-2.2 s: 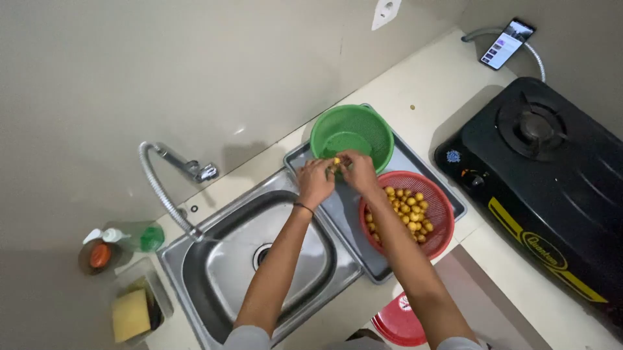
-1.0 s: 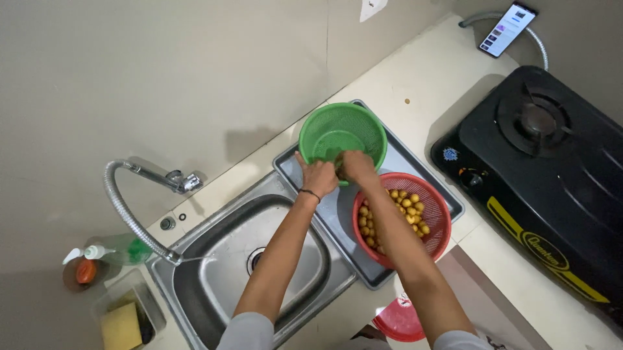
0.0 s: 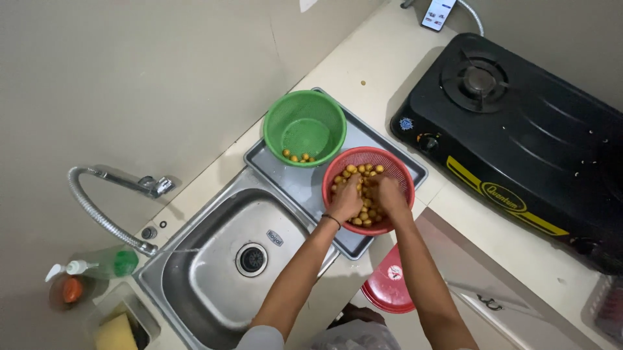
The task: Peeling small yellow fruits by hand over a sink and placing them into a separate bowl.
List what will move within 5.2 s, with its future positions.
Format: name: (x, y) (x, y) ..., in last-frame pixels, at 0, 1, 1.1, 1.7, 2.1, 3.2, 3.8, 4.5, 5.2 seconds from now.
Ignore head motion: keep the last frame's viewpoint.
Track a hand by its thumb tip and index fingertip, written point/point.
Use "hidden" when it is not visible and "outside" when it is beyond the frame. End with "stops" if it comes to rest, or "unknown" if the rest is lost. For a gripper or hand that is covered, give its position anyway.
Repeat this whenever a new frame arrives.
small yellow fruit: hidden (361, 176) (356, 174) (251, 205) (205, 233) (195, 246) (193, 249) stops
left hand: (356, 197)/(360, 176) (357, 179)/(357, 169) (351, 178)/(351, 169) (251, 211)/(245, 203) (207, 239)/(199, 234) (191, 249)/(189, 245) (189, 250)/(184, 243) (182, 252)/(180, 242) (183, 252)/(182, 245)
right hand: (375, 188)/(368, 181) (362, 182)/(363, 171) (357, 181)/(359, 167) (256, 209)/(254, 197) (209, 236)/(205, 226) (200, 234)/(202, 242) (193, 237)/(201, 243) (193, 239)/(201, 241) (188, 242)/(191, 240)

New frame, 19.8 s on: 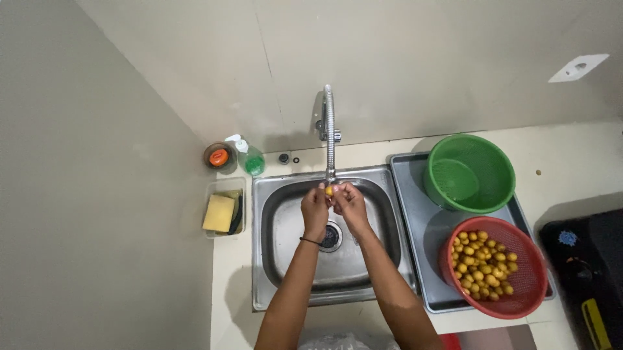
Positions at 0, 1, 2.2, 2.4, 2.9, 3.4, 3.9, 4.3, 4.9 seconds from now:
small yellow fruit: (329, 191) (395, 186) hidden hidden hidden hidden hidden hidden hidden
small yellow fruit: hidden hidden hidden hidden hidden hidden hidden (431, 215) (334, 200)
left hand: (321, 185)/(329, 199) (394, 187)/(392, 179) (446, 196)/(441, 194) (447, 196)/(448, 189) (471, 234)/(478, 222) (465, 269)/(467, 265) (478, 265)/(483, 251) (409, 219)/(413, 205) (325, 206)/(327, 195)
right hand: (334, 186)/(333, 191) (401, 188)/(403, 181) (448, 188)/(444, 194) (454, 190)/(446, 185) (482, 228)/(483, 221) (481, 264)/(483, 253) (482, 255)/(492, 244) (428, 224)/(438, 210) (334, 208)/(339, 192)

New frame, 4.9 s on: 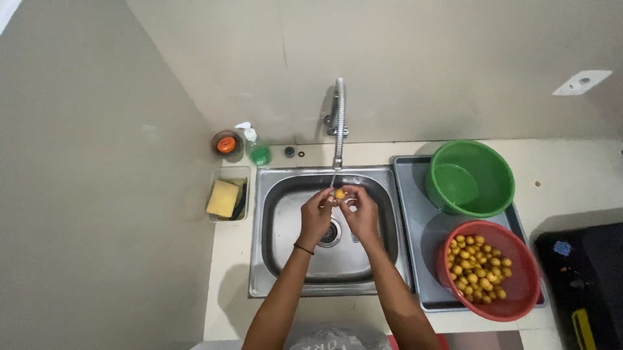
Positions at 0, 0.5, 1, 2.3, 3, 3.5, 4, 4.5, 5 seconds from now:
left hand: (330, 199)/(332, 188) (327, 185)/(329, 179) (332, 185)/(331, 180) (332, 186)/(331, 176) (329, 185)/(330, 174) (329, 184)/(330, 182) (326, 183)/(329, 177) (330, 182)/(333, 173) (328, 182)/(331, 184)
right hand: (339, 201)/(345, 186) (332, 191)/(337, 175) (336, 183)/(333, 177) (336, 181)/(336, 187) (335, 180)/(335, 188) (339, 181)/(336, 188) (336, 179)/(336, 187) (333, 182)/(334, 184) (337, 178)/(336, 189)

